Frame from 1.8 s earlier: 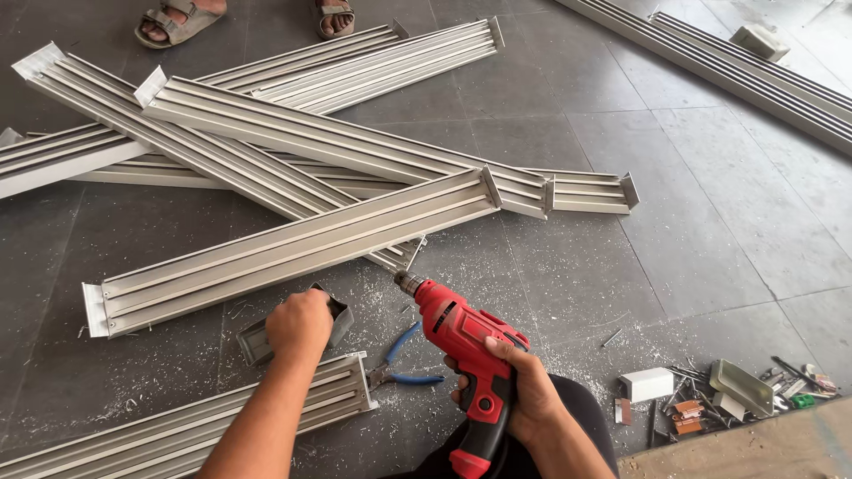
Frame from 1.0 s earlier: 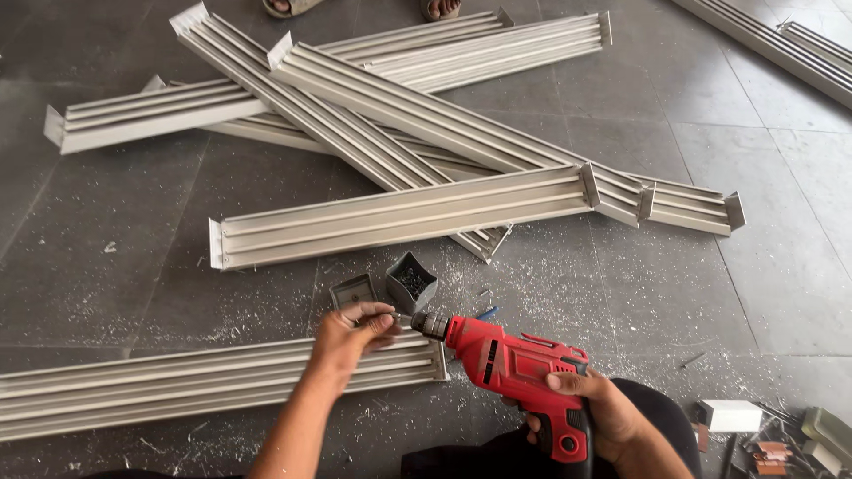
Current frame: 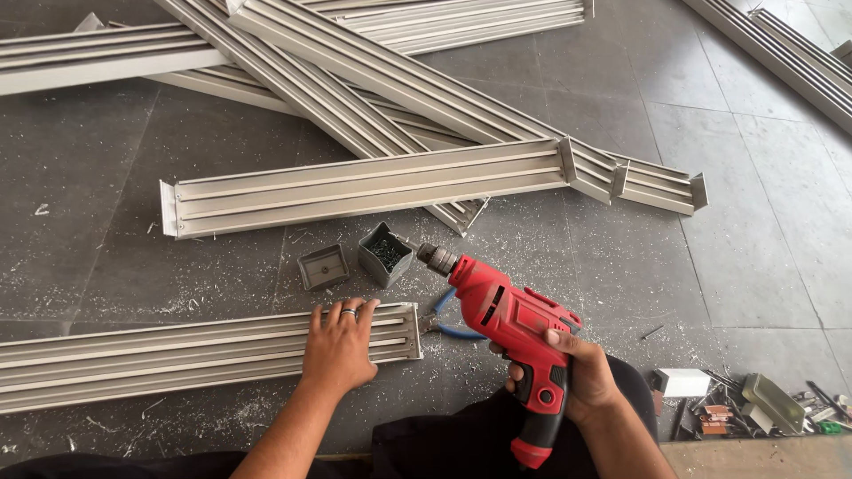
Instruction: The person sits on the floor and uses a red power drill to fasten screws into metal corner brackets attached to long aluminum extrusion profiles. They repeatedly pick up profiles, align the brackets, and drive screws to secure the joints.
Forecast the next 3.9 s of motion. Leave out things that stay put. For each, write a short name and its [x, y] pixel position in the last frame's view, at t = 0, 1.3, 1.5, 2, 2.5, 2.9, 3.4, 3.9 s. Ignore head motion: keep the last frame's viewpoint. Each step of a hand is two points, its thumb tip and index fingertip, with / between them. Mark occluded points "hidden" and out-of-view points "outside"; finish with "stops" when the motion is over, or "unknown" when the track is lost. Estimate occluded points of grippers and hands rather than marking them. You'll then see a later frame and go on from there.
red power drill: [513, 319] [450, 298] [441, 295] [427, 302] [422, 303] [420, 300] [537, 371] outside
ribbed aluminum profile with end brackets: [206, 355] [199, 359] [196, 359] [189, 363] [194, 364] [195, 359] [194, 366] [201, 373]
left hand: [363, 363]/[370, 298] [397, 371]/[412, 294] [397, 370]/[412, 294] [400, 378]/[414, 297] [398, 378]/[413, 299] [399, 377]/[417, 298] [399, 371]/[404, 284] [363, 381]/[363, 304]
right hand: [551, 334]/[509, 327] [443, 329]/[452, 275] [442, 327]/[440, 273] [467, 322]/[411, 287] [471, 324]/[408, 296] [463, 311]/[398, 292] [616, 431]/[526, 360] outside/[729, 425]

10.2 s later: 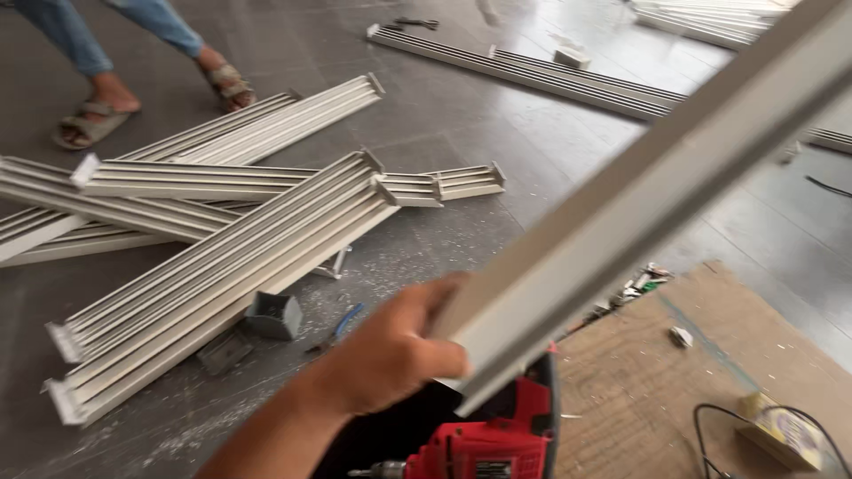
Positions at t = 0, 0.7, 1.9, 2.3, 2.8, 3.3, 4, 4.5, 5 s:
ribbed aluminum profile: [652, 200] outside [216, 288] [187, 371] [100, 478] [243, 416] [140, 468] outside outside
ribbed aluminum profile: hidden [250, 221] [237, 242] stops
small metal corner bracket: hidden hidden hidden hidden hidden hidden [483, 235] [293, 320] [337, 327]
left hand: [457, 372]/[496, 309] outside outside/[7, 428] outside [242, 427]/[218, 367] [249, 440]/[219, 399] [255, 441]/[236, 377] [210, 442]/[196, 372] [226, 434]/[201, 368]
right hand: [736, 462]/[724, 440] [105, 303]/[124, 296] [400, 195]/[392, 183] [356, 230]/[359, 246] [305, 354]/[316, 362] [500, 270]/[517, 251] [468, 227]/[478, 231] [291, 330]/[299, 323] [342, 339]/[355, 331]

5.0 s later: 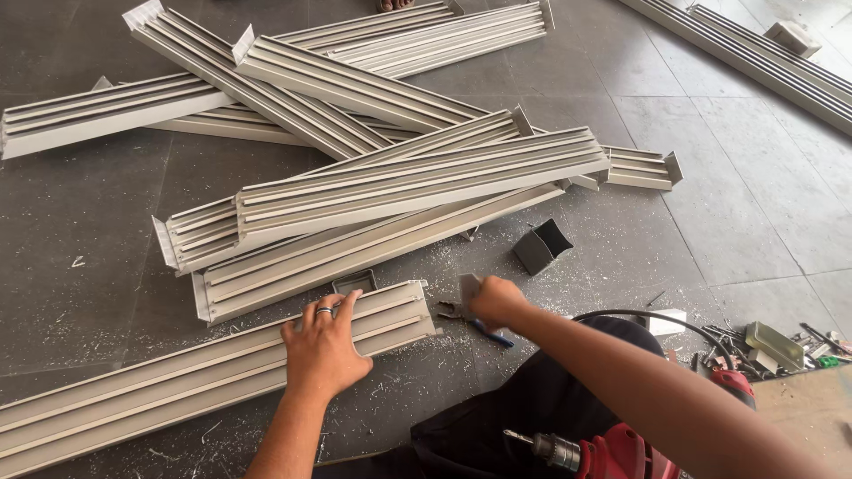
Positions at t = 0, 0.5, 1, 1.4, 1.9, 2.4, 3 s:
ribbed aluminum profile: [213, 379] [224, 381] [245, 377] [252, 379] [256, 368] [264, 370] [274, 364]
small metal corner bracket: [469, 293] [457, 292] [444, 315] [444, 319] [432, 319] stops
dark gray screw container: [542, 247] [542, 247] [542, 247] [542, 247] [542, 247] [531, 245] [495, 265]
left hand: [361, 367]/[352, 293] [363, 372]/[359, 300] [373, 372]/[370, 301] [407, 370]/[380, 297] [444, 352]/[420, 290] stops
right hand: [472, 308]/[484, 303] [460, 296]/[463, 286] [444, 324]/[451, 327] [463, 297]/[454, 289] [464, 319]/[432, 303] [529, 263]/[552, 216] [513, 274]/[497, 267]

